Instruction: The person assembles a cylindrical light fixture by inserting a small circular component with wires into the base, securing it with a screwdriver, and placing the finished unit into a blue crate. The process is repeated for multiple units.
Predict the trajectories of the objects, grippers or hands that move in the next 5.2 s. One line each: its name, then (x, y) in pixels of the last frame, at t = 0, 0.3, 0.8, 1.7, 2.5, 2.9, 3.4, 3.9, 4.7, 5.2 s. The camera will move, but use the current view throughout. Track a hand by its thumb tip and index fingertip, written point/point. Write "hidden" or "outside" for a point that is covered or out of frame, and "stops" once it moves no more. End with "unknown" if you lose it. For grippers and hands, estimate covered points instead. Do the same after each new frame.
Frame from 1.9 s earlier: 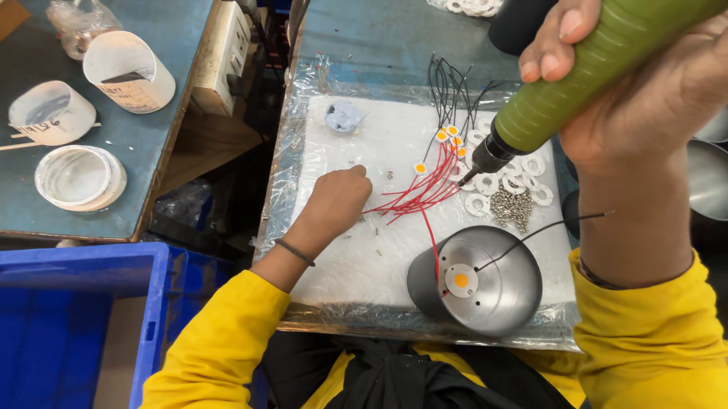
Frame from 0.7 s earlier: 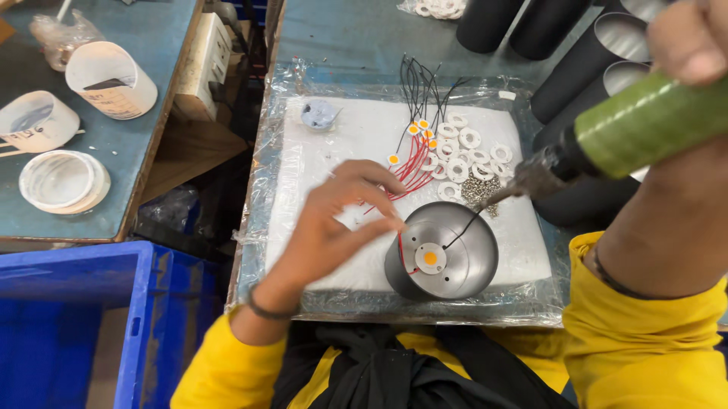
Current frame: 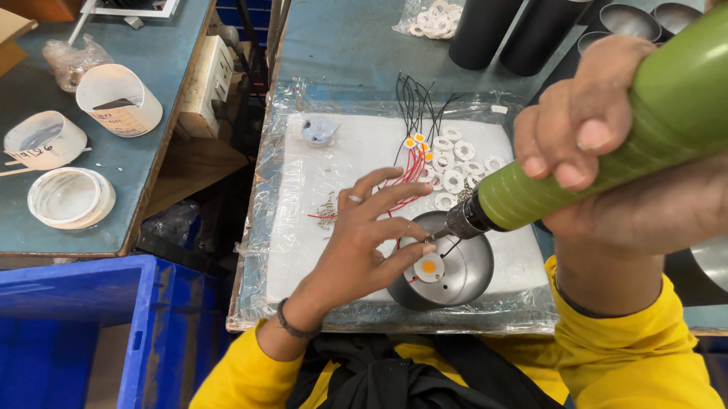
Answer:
green electric screwdriver: (603, 142) (600, 147) (581, 169) (568, 166) (557, 158) (634, 88) hidden hidden (474, 110) (474, 110)
black cylindrical light housing: (444, 264) (444, 264) (444, 264) (441, 267) (439, 266) (435, 260) (435, 260) (440, 282) (434, 281) (431, 282)
left hand: (429, 254)/(422, 244) (423, 247)/(420, 241) (406, 260)/(429, 248) (411, 317)/(437, 218) (407, 312)/(429, 207) (380, 292)/(375, 280) (424, 318)/(398, 244) (432, 334)/(409, 232) (442, 336)/(418, 233) (442, 335)/(416, 235)
right hand: outside/(628, 128) outside/(571, 166) (665, 222)/(532, 125) (592, 236)/(466, 167) (580, 199)/(471, 158) (664, 80)/(613, 59) (429, 271)/(414, 254) (473, 293)/(460, 284) (458, 288)/(463, 282) (455, 292)/(466, 288)

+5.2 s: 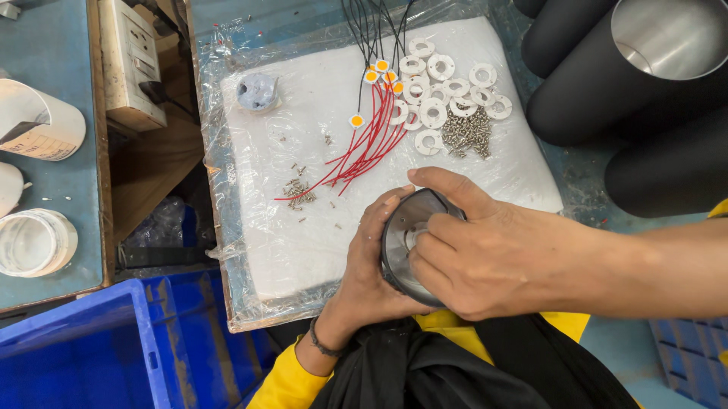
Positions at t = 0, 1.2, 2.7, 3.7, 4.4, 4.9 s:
black cylindrical light housing: (425, 247) (454, 240) (461, 236) stops
left hand: (451, 294)/(394, 204) (468, 283)/(418, 194) (473, 283)/(427, 194) stops
right hand: (451, 259)/(463, 252) (458, 267)/(464, 266) (466, 245)/(453, 238) (464, 257)/(467, 255) (461, 251)/(463, 251) (463, 250)/(472, 248)

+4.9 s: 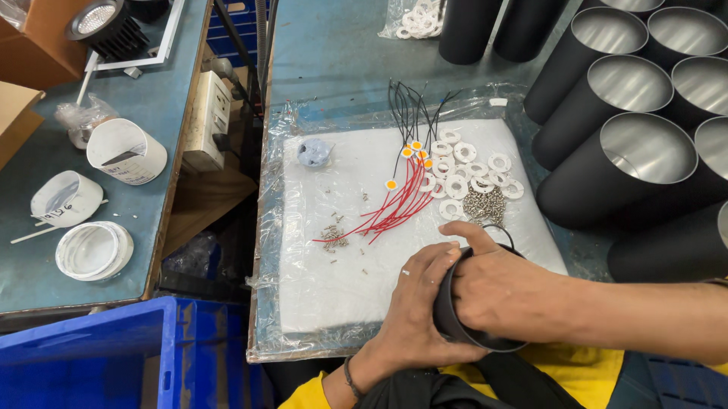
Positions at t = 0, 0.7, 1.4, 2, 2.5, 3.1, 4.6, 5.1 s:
black cylindrical light housing: (480, 299) (472, 296) (474, 293) (475, 291) (467, 288) (371, 213) (448, 273) (481, 294)
left hand: (486, 344)/(452, 253) (483, 344)/(444, 250) (485, 343)/(449, 247) (485, 341)/(450, 243) (479, 341)/(436, 243) (309, 208)/(355, 179) (479, 298)/(415, 223) (469, 309)/(436, 271)
right hand: (477, 312)/(486, 311) (476, 314)/(464, 313) (485, 316)/(471, 309) (478, 309)/(461, 305) (456, 299)/(447, 300) (428, 263)/(422, 243) (449, 230)/(419, 219) (461, 244)/(431, 224)

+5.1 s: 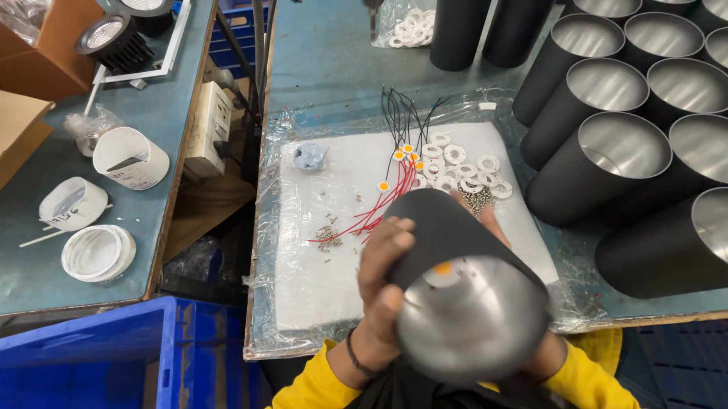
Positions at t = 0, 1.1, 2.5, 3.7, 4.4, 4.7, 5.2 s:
black cylindrical light housing: (461, 284) (420, 276) (422, 275) (426, 280) (435, 277) (431, 276) (428, 281)
left hand: (449, 298)/(412, 259) (433, 320)/(396, 232) (430, 321)/(398, 231) (432, 324)/(402, 236) (438, 324)/(413, 235) (434, 325)/(408, 234) (432, 327)/(406, 239)
right hand: (444, 237)/(415, 220) (427, 296)/(423, 282) (428, 279)/(420, 266) (431, 275)/(423, 260) (439, 282)/(434, 271) (445, 292)/(419, 273) (436, 283)/(428, 273)

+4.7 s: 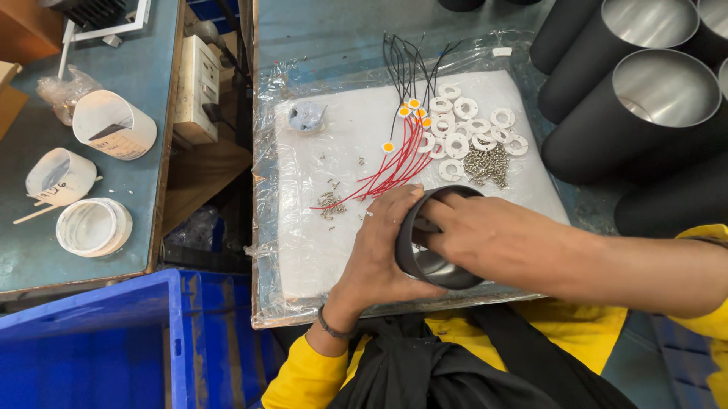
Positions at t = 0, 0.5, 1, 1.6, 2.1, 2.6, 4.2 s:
black cylindrical light housing: (444, 237) (441, 243) (433, 239) (438, 237) (442, 236) (444, 236) (372, 196)
left hand: (446, 287)/(419, 194) (444, 289)/(417, 199) (439, 286)/(406, 194) (442, 283)/(412, 195) (442, 281)/(414, 193) (444, 283)/(417, 190) (312, 186)/(356, 161)
right hand: (459, 254)/(431, 235) (448, 245)/(439, 234) (435, 245)/(425, 229) (446, 250)/(421, 234) (437, 242)/(425, 232) (440, 239)/(432, 229) (406, 259)/(406, 249)

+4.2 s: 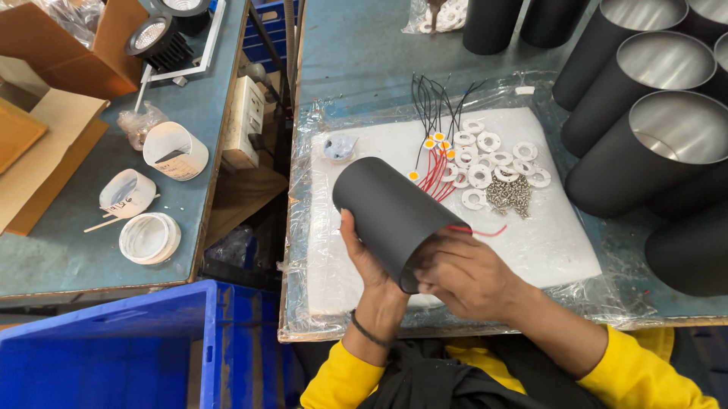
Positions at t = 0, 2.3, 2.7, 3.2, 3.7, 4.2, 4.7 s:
black cylindrical light housing: (692, 250) (692, 250) (692, 250) (692, 250) (598, 237) (471, 291) (477, 305)
left hand: (340, 210)/(382, 189) outside (175, 338)/(136, 317) (369, 273)/(346, 229) (545, 330)/(504, 212) (472, 348)/(430, 239) (454, 359)/(449, 246)
right hand: (427, 283)/(426, 273) (474, 162)/(476, 159) (556, 154)/(550, 145) outside (573, 321)/(635, 298) (479, 364)/(524, 230) (500, 376)/(510, 247)

